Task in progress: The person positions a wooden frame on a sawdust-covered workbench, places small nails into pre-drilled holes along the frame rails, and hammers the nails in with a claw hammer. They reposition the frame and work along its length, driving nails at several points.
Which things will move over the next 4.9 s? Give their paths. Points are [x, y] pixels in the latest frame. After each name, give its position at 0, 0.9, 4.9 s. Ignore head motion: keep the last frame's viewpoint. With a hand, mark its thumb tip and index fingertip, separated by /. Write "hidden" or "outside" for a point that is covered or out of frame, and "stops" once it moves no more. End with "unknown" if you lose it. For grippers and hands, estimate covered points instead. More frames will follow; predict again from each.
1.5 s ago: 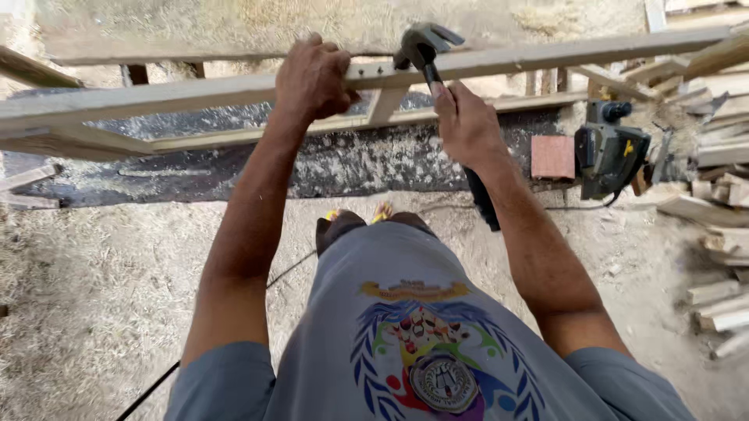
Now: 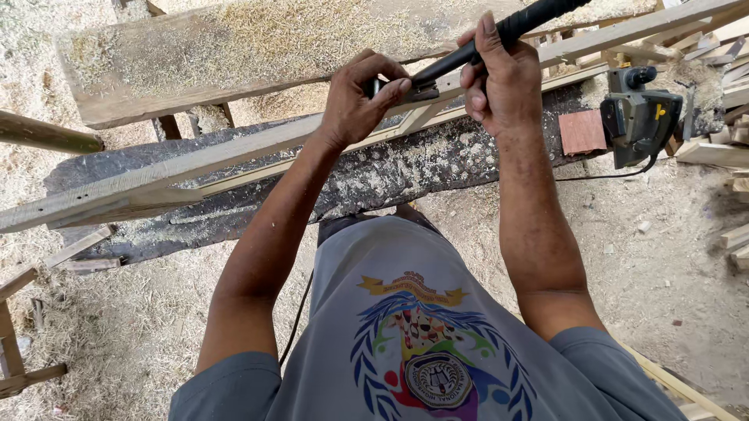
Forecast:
black-handled claw hammer: [468, 53] [470, 32] [274, 4]
left hand: [409, 87]/[402, 85] [394, 90]/[385, 80] [355, 101]/[345, 84]
right hand: [491, 21]/[461, 46] [468, 21]/[468, 59] outside

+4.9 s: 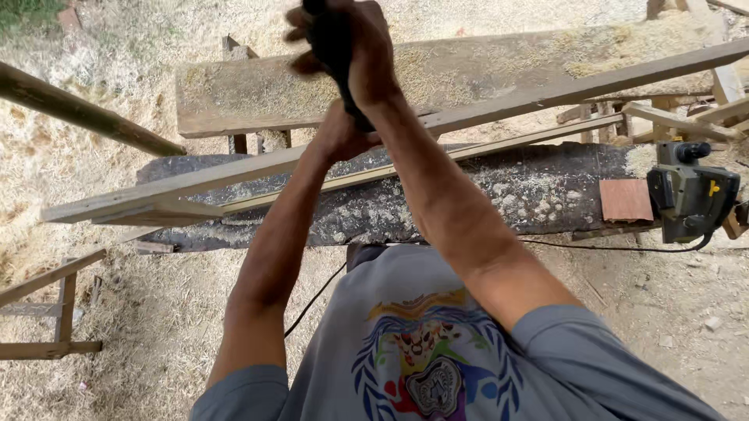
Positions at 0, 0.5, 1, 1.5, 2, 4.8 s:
black-handled claw hammer: [337, 58] [313, 67] [280, 82] [263, 79] [469, 77] [356, 63]
left hand: [393, 140]/[387, 125] [386, 135]/[380, 119] [388, 135]/[382, 115] [379, 114]/[371, 99] [385, 124]/[383, 122] [391, 131]/[386, 116]
right hand: outside outside [204, 31]/[178, 38] [395, 63]/[407, 57] [431, 96]/[430, 110] unknown

